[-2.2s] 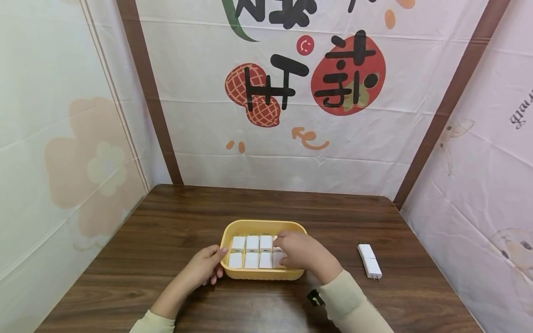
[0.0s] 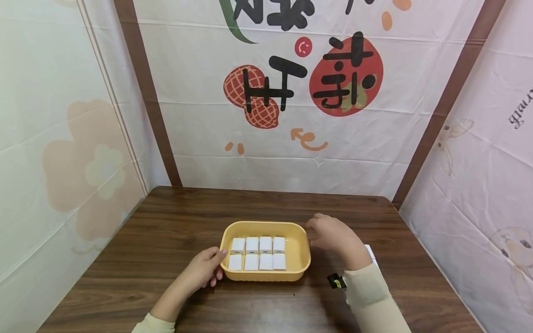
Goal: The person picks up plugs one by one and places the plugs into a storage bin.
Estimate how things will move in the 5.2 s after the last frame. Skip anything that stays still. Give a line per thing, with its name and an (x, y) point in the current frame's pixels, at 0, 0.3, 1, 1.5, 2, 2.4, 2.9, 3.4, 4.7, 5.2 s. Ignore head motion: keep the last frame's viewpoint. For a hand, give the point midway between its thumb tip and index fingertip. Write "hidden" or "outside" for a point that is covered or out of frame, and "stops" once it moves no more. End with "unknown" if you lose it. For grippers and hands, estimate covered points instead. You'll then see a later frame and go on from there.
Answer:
right hand: (297, 235) (304, 234) (329, 241) (348, 246) (353, 247) (354, 249) (354, 249) (352, 249) stops

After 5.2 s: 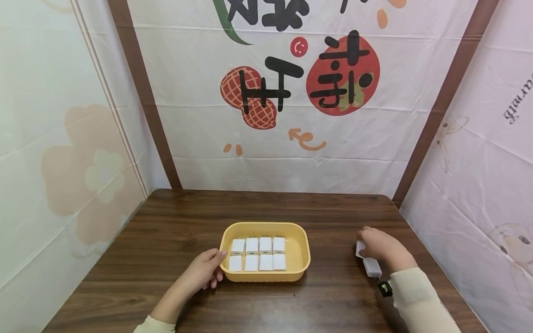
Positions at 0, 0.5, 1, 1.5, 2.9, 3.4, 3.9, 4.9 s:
white charger plug: (361, 249) (357, 246) (345, 244) (339, 242) (317, 239) (311, 238) (305, 238) (295, 240)
right hand: (348, 249) (344, 244) (333, 243) (326, 242) (306, 238) (298, 239) (293, 241) (284, 241)

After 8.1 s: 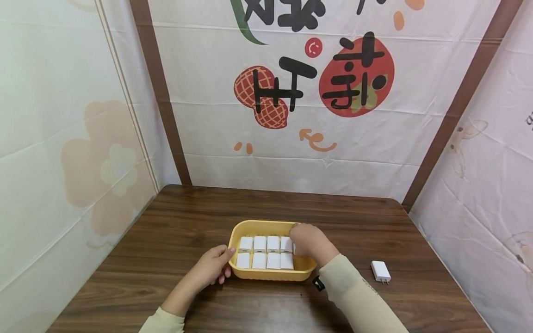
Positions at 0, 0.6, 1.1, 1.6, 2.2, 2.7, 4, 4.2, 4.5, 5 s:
right hand: (286, 246) (287, 246) (287, 246) (286, 247) (283, 245) (281, 245) (294, 251) (296, 250) (303, 251) (313, 255)

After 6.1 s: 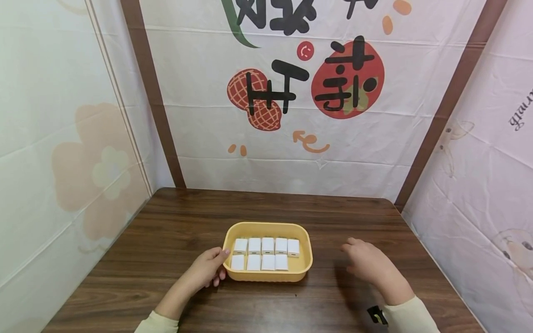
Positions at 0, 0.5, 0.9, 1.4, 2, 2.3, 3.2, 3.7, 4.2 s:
white charger plug: hidden hidden hidden hidden (368, 268) (369, 268) (372, 268) (367, 267) (357, 263)
right hand: (334, 261) (337, 262) (340, 262) (349, 262) (354, 262) (357, 265) (362, 267) (354, 267) (342, 263)

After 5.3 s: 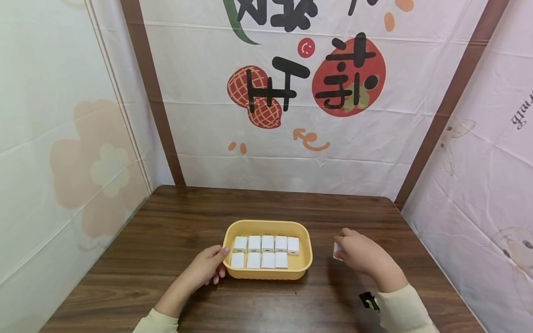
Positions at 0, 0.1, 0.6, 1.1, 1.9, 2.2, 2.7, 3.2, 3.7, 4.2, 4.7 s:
white charger plug: (338, 251) (336, 250) (329, 248) (319, 248) (305, 246) (302, 246) (296, 247) (293, 252) (292, 257) stops
right hand: (324, 248) (323, 249) (315, 247) (305, 249) (292, 252) (288, 252) (283, 253) (282, 256) stops

